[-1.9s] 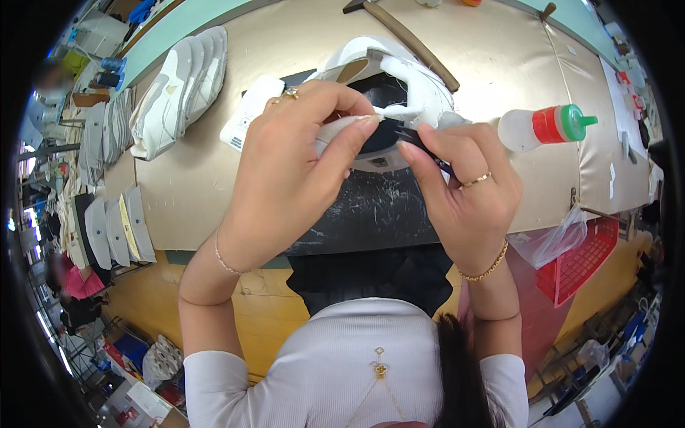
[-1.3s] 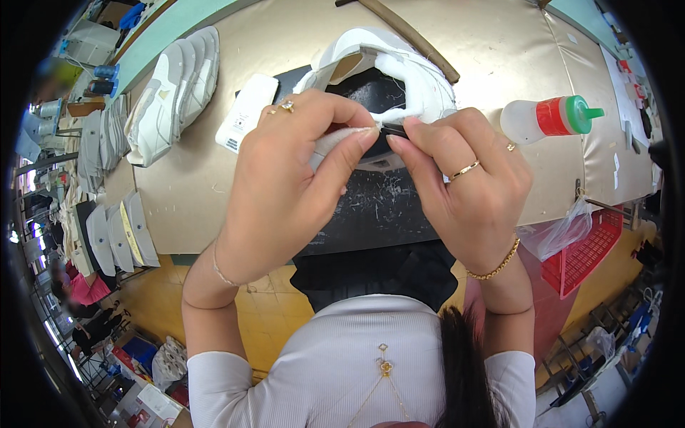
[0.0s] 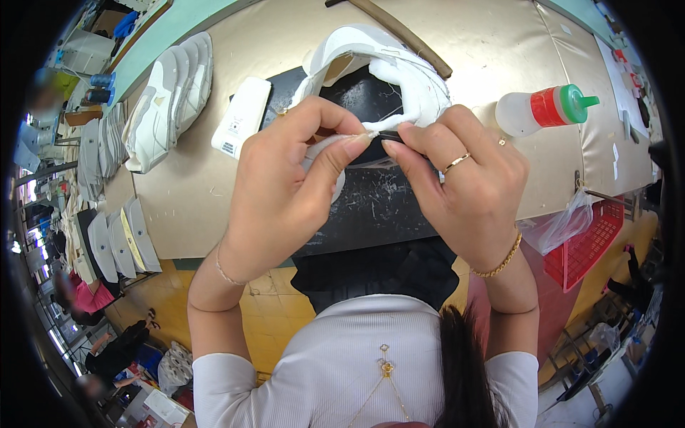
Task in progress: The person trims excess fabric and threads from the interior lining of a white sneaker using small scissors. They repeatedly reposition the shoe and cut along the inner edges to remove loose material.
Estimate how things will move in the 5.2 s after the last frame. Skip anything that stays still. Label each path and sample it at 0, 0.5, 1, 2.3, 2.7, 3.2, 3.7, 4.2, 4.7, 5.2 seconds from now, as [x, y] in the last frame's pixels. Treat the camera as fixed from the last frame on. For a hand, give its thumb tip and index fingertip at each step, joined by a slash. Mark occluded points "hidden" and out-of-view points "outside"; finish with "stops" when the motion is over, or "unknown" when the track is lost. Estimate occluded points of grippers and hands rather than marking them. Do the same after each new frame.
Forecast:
white and grey sneaker upper: [387, 121] [376, 132] [342, 134] [358, 125] [349, 118] [353, 120] [342, 125] [334, 135] [341, 118] [354, 108]
small dark thread scissors: [394, 136] [419, 155] [408, 140] [382, 139] [387, 140] [384, 139] [390, 148] [388, 145] [403, 113] [392, 136]
left hand: [357, 138]/[352, 138] [348, 149]/[347, 147] [311, 145]/[303, 136] [340, 147]/[334, 139] [326, 135]/[325, 127] [330, 133]/[325, 123] [319, 142]/[313, 128] [320, 156]/[311, 148] [320, 123]/[310, 128] [331, 118]/[321, 118]
right hand: [401, 146]/[412, 135] [391, 160]/[413, 143] [362, 158]/[382, 136] [388, 147]/[396, 133] [372, 143]/[383, 128] [376, 143]/[389, 130] [358, 152]/[374, 124] [344, 162]/[349, 128] [360, 139]/[378, 98] [380, 137]/[394, 123]

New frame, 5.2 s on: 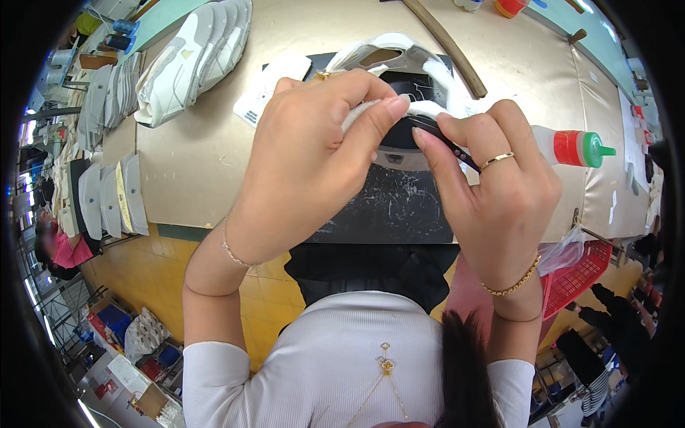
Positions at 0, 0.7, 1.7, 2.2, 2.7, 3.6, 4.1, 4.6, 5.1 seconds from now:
white and grey sneaker upper: [420, 107] [420, 117] [430, 121] [430, 120] [352, 146] [354, 137] [340, 147] [346, 156] [351, 159]
small dark thread scissors: [447, 142] [445, 146] [454, 153] [450, 154] [420, 169] [419, 153] [411, 154] [403, 173] [409, 177]
left hand: [398, 110]/[381, 107] [402, 121]/[386, 120] [413, 121]/[399, 122] [411, 120]/[400, 132] [320, 194]/[301, 193] [392, 222]/[376, 204] [300, 201]/[306, 206] [348, 229]/[339, 211] [260, 206]/[264, 209]
right hand: [434, 140]/[454, 131] [432, 142]/[451, 137] [437, 149]/[459, 140] [428, 148]/[448, 142] [393, 173]/[395, 143] [391, 155]/[392, 130] [382, 160]/[392, 136] [379, 177]/[384, 154] [388, 183]/[391, 159]

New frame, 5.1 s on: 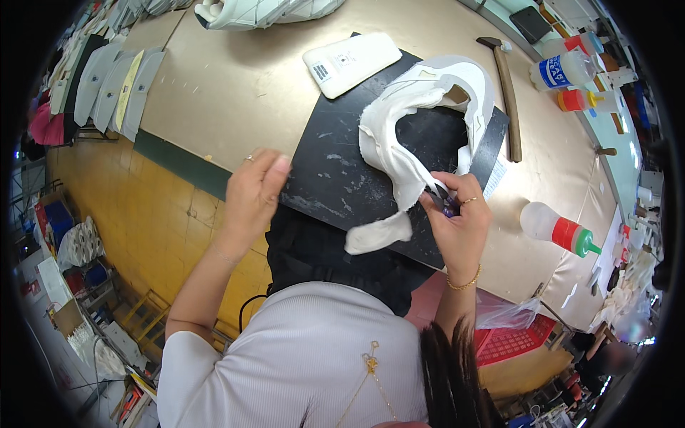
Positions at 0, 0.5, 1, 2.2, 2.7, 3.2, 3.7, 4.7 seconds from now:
white and grey sneaker upper: [398, 158] [401, 161] [399, 172] [441, 172] [435, 166] [436, 170] [435, 165] [429, 172]
small dark thread scissors: [442, 199] [453, 213] [451, 235] [461, 211] [445, 208] [456, 206] [462, 208] [462, 235]
left hand: [295, 161]/[288, 166] [367, 137]/[359, 140] [388, 150]/[388, 139] [421, 184]/[406, 155] [420, 166]/[410, 146] [419, 163]/[408, 168] [412, 152]/[402, 159] [437, 241]/[416, 187]
right hand: [420, 195]/[436, 177] [425, 206]/[442, 188] [428, 233]/[442, 216] [433, 200]/[435, 204] [411, 198]/[423, 193] [427, 195]/[432, 191] [444, 186]/[433, 192] [440, 223]/[456, 198]

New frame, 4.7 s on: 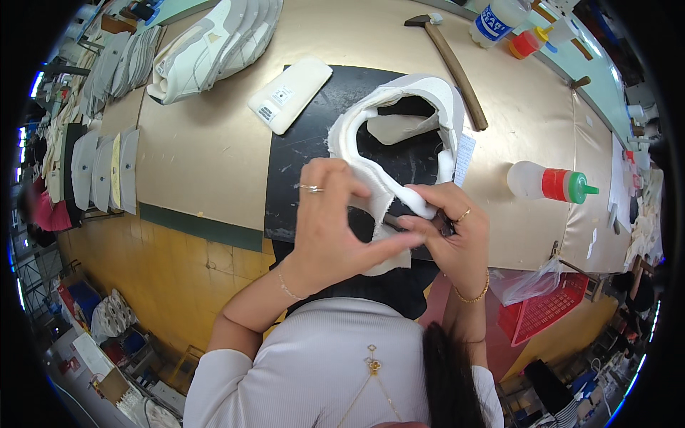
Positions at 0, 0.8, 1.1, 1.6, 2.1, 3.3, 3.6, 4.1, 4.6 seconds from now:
white and grey sneaker upper: [375, 174] [479, 178] [480, 185] [484, 196] [473, 196] [485, 202] [484, 208] [479, 216] [449, 232]
small dark thread scissors: [428, 224] [513, 212] [504, 205] [506, 208] [519, 231] [504, 222] [504, 225] [497, 231] [491, 264]
left hand: [406, 237]/[362, 193] [465, 217]/[462, 205] [468, 222]/[465, 209] [470, 232]/[468, 219] [458, 233]/[442, 218] [477, 222]/[466, 218] [480, 229]/[468, 224] [473, 241]/[462, 234] [437, 257]/[431, 249]
right hand: [403, 219]/[409, 189] [499, 219]/[530, 206] [504, 221]/[525, 208] [507, 232]/[527, 224] [474, 232]/[493, 183] [503, 236]/[527, 229] [503, 241]/[527, 232] [500, 254]/[520, 241] [450, 252]/[481, 215]

